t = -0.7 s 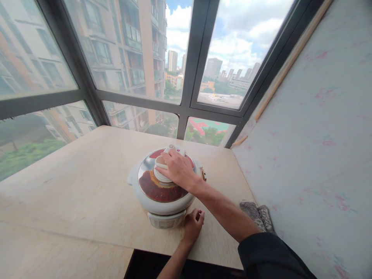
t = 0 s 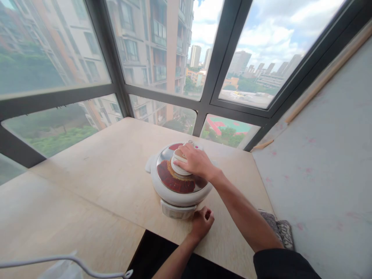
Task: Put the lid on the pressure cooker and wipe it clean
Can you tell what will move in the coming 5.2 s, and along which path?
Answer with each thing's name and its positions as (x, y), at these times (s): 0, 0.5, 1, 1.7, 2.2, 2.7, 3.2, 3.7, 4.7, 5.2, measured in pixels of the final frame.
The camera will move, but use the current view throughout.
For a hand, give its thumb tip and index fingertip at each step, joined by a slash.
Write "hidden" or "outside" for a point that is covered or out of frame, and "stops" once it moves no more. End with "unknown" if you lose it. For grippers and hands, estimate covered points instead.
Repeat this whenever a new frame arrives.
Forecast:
left hand: (211, 214)/(211, 217) (212, 215)/(211, 218) (211, 219)/(209, 221) (133, 180)/(131, 185) (154, 158)/(158, 160) (153, 160)/(157, 160) (153, 160)/(156, 163) (153, 160)/(154, 166) (153, 161)/(156, 163) (153, 161)/(157, 162)
right hand: (175, 161)/(179, 153) (174, 160)/(181, 154) (175, 155)/(180, 150) (174, 157)/(181, 152) (173, 156)/(179, 150) (176, 154)/(182, 150) (175, 152)/(182, 148) (175, 153)/(182, 149) (175, 162)/(180, 157) (175, 162)/(179, 156)

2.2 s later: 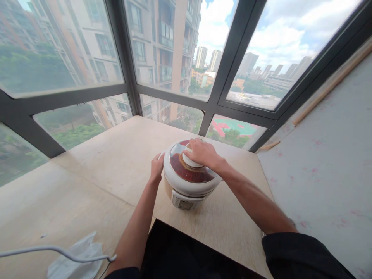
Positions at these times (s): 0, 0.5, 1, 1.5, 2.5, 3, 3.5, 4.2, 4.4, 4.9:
grey patterned cloth: (282, 222) (282, 222) (282, 222) (282, 222) (282, 222) (282, 222) (282, 222) (282, 222) (290, 227) (279, 221)
left hand: (166, 153)/(169, 155) (165, 154)/(168, 155) (165, 154)/(167, 158) (165, 154)/(166, 160) (165, 155)/(168, 157) (165, 155)/(169, 156) (165, 155)/(166, 159) (166, 156)/(166, 160) (163, 164)/(162, 167) (236, 236)/(240, 225)
right hand: (185, 150)/(190, 146) (187, 149)/(193, 146) (186, 147)/(192, 144) (186, 149)/(192, 145) (186, 156)/(190, 152) (186, 156)/(189, 152) (194, 159)/(193, 146) (274, 222)/(282, 216) (270, 223)/(280, 222) (255, 215)/(259, 210)

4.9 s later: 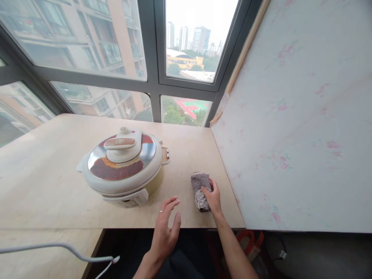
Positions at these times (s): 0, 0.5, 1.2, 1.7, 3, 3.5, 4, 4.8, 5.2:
cream pressure cooker body: (128, 194) (128, 194) (128, 194) (128, 194) (128, 194) (139, 199) (143, 192) (131, 196) (130, 196)
grey patterned cloth: (201, 191) (184, 205) (63, 160) (103, 130) (152, 144) (163, 144) (123, 184) (90, 144) (79, 142)
left hand: (177, 215)/(180, 204) (191, 213)/(183, 198) (61, 160)/(26, 146) (115, 136)/(106, 120) (163, 140)/(163, 132) (161, 145)/(166, 131) (122, 195)/(117, 179) (92, 149)/(90, 140) (79, 151)/(72, 139)
right hand: (203, 186)/(209, 179) (188, 221)/(197, 197) (181, 191)/(183, 175) (164, 162)/(170, 150) (165, 154)/(169, 144) (165, 154)/(163, 149) (166, 156)/(166, 149) stops

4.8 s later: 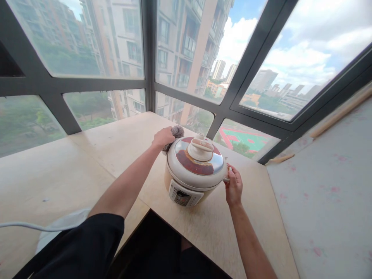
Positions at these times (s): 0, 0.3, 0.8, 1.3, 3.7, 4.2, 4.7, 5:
grey patterned cloth: (175, 135) (172, 131) (173, 160) (238, 178) (271, 241) (289, 252) (300, 258) (295, 259)
left hand: (173, 139)/(173, 132) (169, 137)/(168, 127) (172, 167)/(161, 153) (228, 181)/(239, 170) unknown
right hand: (230, 171)/(229, 166) (230, 171)/(229, 166) (231, 171)/(229, 165) (230, 173)/(229, 167) (260, 240)/(256, 228) (282, 243)/(291, 234) (274, 245)/(270, 231) (263, 241)/(259, 231)

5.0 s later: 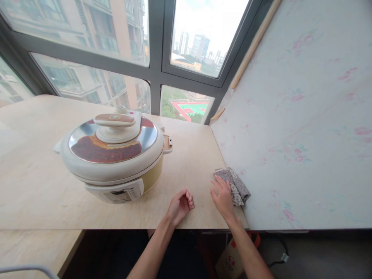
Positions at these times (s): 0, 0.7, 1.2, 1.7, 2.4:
left hand: (189, 189)/(187, 198) (190, 193)/(184, 205) (193, 207)/(192, 220) (193, 208)/(192, 221) (190, 208)/(190, 223)
right hand: (212, 187)/(209, 182) (191, 194)/(188, 194) (192, 206)/(190, 212) (189, 207)/(189, 217) (188, 210)/(185, 216)

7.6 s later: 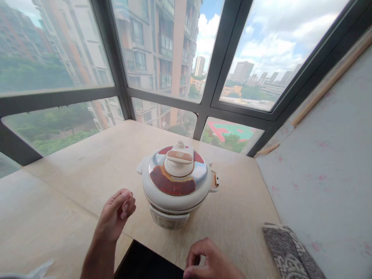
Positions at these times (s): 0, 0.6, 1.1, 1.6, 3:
white and reddish-brown pressure cooker lid: (177, 172) (177, 172) (177, 172) (177, 172) (243, 183)
cream pressure cooker body: (173, 213) (173, 213) (173, 213) (175, 213) (235, 221)
left hand: (132, 192)/(125, 205) (135, 182)/(134, 187) (128, 178)/(119, 187) (134, 162)/(136, 165) (206, 173)/(201, 169)
right hand: outside/(187, 274) (205, 219)/(208, 223) (222, 186)/(221, 189) (218, 176)/(214, 188) (277, 196)/(277, 202)

